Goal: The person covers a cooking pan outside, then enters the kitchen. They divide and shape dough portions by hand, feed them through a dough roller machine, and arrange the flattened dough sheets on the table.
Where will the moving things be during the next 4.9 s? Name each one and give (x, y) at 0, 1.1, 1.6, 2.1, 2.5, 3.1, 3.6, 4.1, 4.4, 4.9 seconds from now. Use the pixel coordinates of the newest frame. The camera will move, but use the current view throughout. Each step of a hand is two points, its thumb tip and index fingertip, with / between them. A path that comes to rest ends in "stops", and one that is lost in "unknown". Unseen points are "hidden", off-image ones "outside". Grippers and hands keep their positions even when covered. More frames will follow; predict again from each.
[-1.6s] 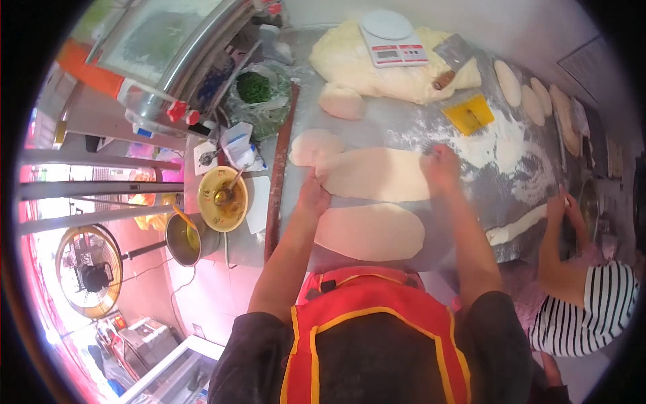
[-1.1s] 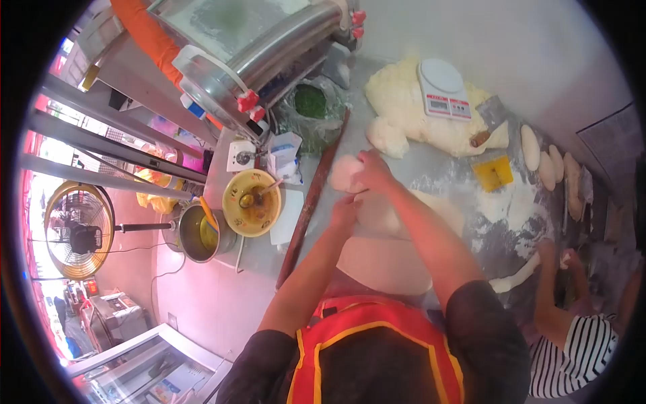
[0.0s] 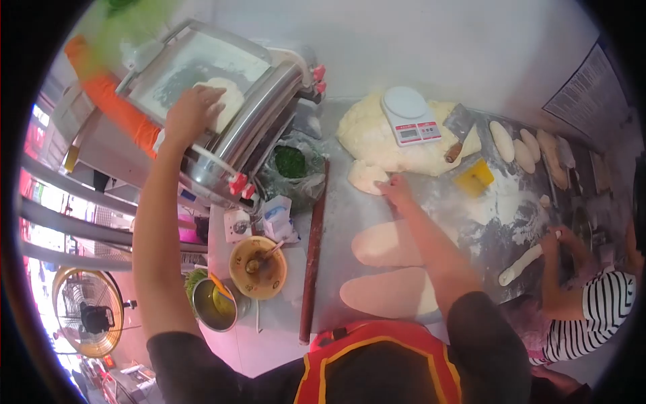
pale dough portion: (221, 102) (229, 106) (235, 113) (267, 142) (279, 146) (290, 146) (293, 148) (305, 158) (316, 168) (350, 183)
pale dough portion: (368, 178) (372, 129) stops
left hand: (216, 105)/(217, 88) (223, 110)/(218, 93) (219, 111)/(220, 96) (221, 114)/(220, 101) (219, 115)/(218, 103) (218, 91)/(217, 86) (293, 168)/(308, 159) (276, 143)/(271, 133) (283, 144)/(278, 138) (320, 160)/(317, 150)
right hand: (378, 186)/(390, 180) (274, 123)/(254, 128) (267, 131)/(257, 130) (271, 149)/(274, 137) (289, 145)/(290, 135) (306, 142)/(307, 129) (321, 144)/(319, 129) (351, 171)/(343, 157) (365, 188)/(362, 175) (398, 197)/(397, 187)

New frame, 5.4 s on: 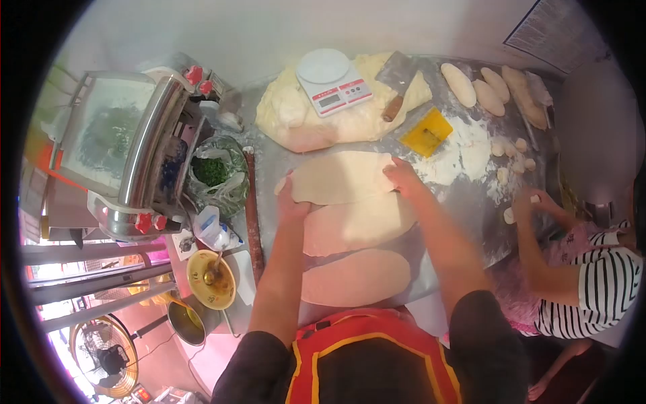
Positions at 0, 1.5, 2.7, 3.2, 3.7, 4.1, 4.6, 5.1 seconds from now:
pale dough portion: (290, 106) (189, 135) (120, 136) (121, 138) (114, 144) (132, 134) (175, 156) (182, 152)
left hand: (301, 183)/(297, 170) (172, 134)/(171, 111) (120, 144)/(115, 130) (122, 149)/(120, 136) (117, 153)/(113, 138) (122, 151)/(118, 137) (111, 145)/(106, 131) (192, 219)/(199, 203)
right hand: (381, 173)/(381, 159) (392, 293)/(418, 271) (411, 313)/(455, 288) (215, 201)/(216, 171) (175, 140)/(172, 141) (176, 147)/(176, 144) (188, 171)/(197, 156) (192, 158)/(192, 152)

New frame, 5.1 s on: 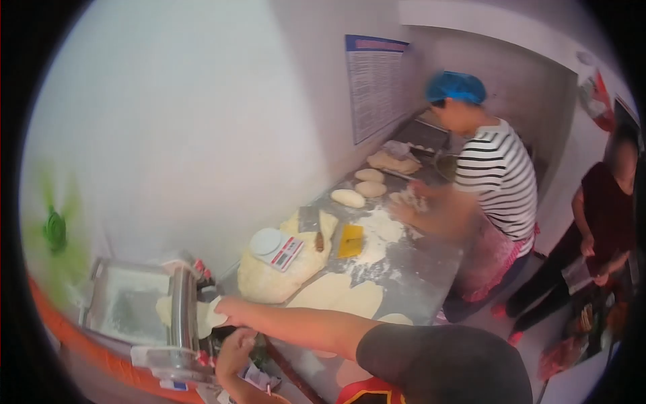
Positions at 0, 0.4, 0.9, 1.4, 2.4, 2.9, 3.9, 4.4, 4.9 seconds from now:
pale dough portion: (207, 317) (214, 318) (221, 320) (229, 324) (257, 316) (296, 320) (407, 288) stops
left hand: (243, 335)/(242, 329) (205, 320)/(205, 310) (197, 328)/(195, 318) (196, 331)/(194, 322) (234, 303)/(235, 295) (256, 315)/(263, 304) (379, 263)/(382, 262) (379, 263)/(376, 260) (382, 265)/(380, 263)
right hand: (215, 321)/(214, 317) (223, 311)/(219, 305) (242, 313)/(236, 307) (255, 313)/(248, 307) (290, 318)/(283, 313) (337, 322)/(327, 319) (440, 294)/(436, 290) (443, 277)/(440, 273) (358, 237)/(349, 234)

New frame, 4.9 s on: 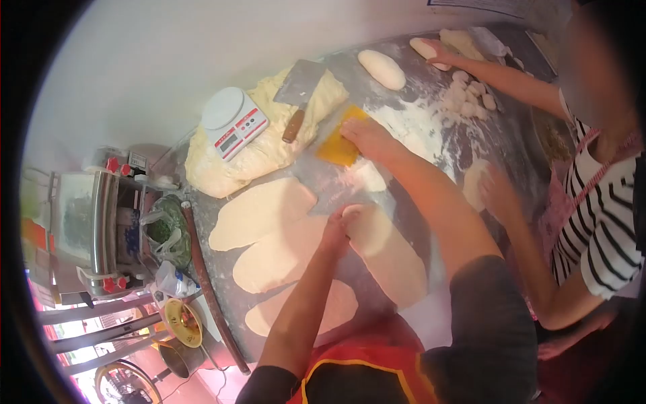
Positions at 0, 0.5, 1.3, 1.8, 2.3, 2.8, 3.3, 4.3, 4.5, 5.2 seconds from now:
yellow plastic scraper: (341, 137) (336, 122) (383, 134) (389, 138) (351, 89) (343, 85) stops
left hand: (359, 215)/(363, 206) (364, 220)/(370, 213) (354, 192)/(359, 183) (328, 204)/(328, 192) (271, 305)/(269, 294) (291, 294)/(285, 278) (379, 235)/(373, 205) (267, 295)/(259, 281) (223, 340)/(222, 335) (207, 372)/(211, 369)
right hand: (358, 140)/(346, 130) (367, 126)/(359, 115) (390, 132)/(392, 123) (396, 136)/(399, 133) (354, 89)/(357, 89) (355, 183)/(364, 152) (386, 277)/(393, 254) (393, 268)/(402, 243) (360, 310)/(367, 287) (280, 347)/(270, 332)

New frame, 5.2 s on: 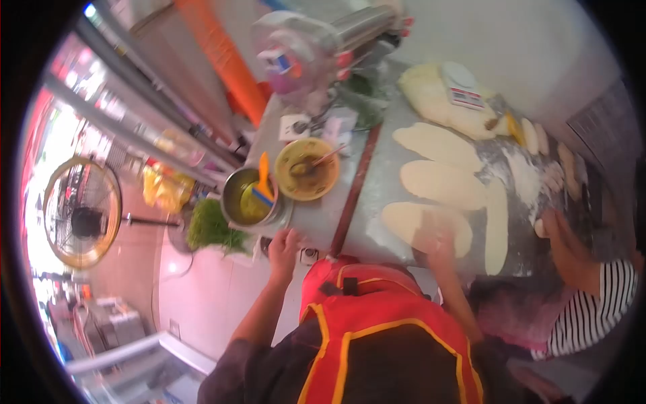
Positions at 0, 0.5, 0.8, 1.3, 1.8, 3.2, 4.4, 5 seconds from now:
metal oil pot with orange brush: (251, 198) (251, 198) (251, 198) (252, 197) (265, 202) (265, 202) (265, 202) (329, 240)
left hand: (297, 232)/(299, 234) (348, 227)/(344, 215) (257, 240)/(261, 238) (231, 211)/(227, 213) (292, 125)/(291, 121) (231, 275)/(216, 269) (253, 191)/(252, 188) (301, 189)/(296, 187)
right hand: (433, 240)/(442, 220) (450, 258)/(462, 241) (452, 252)/(462, 235) (426, 229)/(441, 214) (440, 245)/(455, 227) (451, 155)/(463, 145) (460, 271)/(476, 257) (470, 359)/(491, 356)

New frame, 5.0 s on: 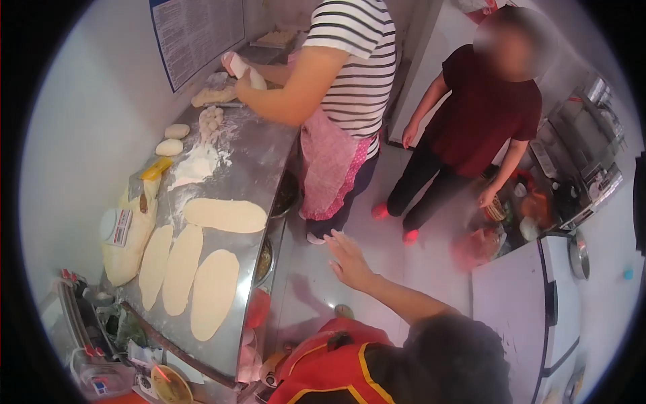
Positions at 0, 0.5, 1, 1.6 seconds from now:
metal oil pot with orange brush: (204, 395) (225, 357) (286, 290) (295, 276)
left hand: (175, 401)/(177, 402) (228, 390)/(221, 389) (269, 313)/(269, 312) (274, 299)/(277, 299)
right hand: (333, 261)/(330, 236) (407, 206)/(420, 191) (408, 260)/(403, 247) (415, 235)/(414, 210)

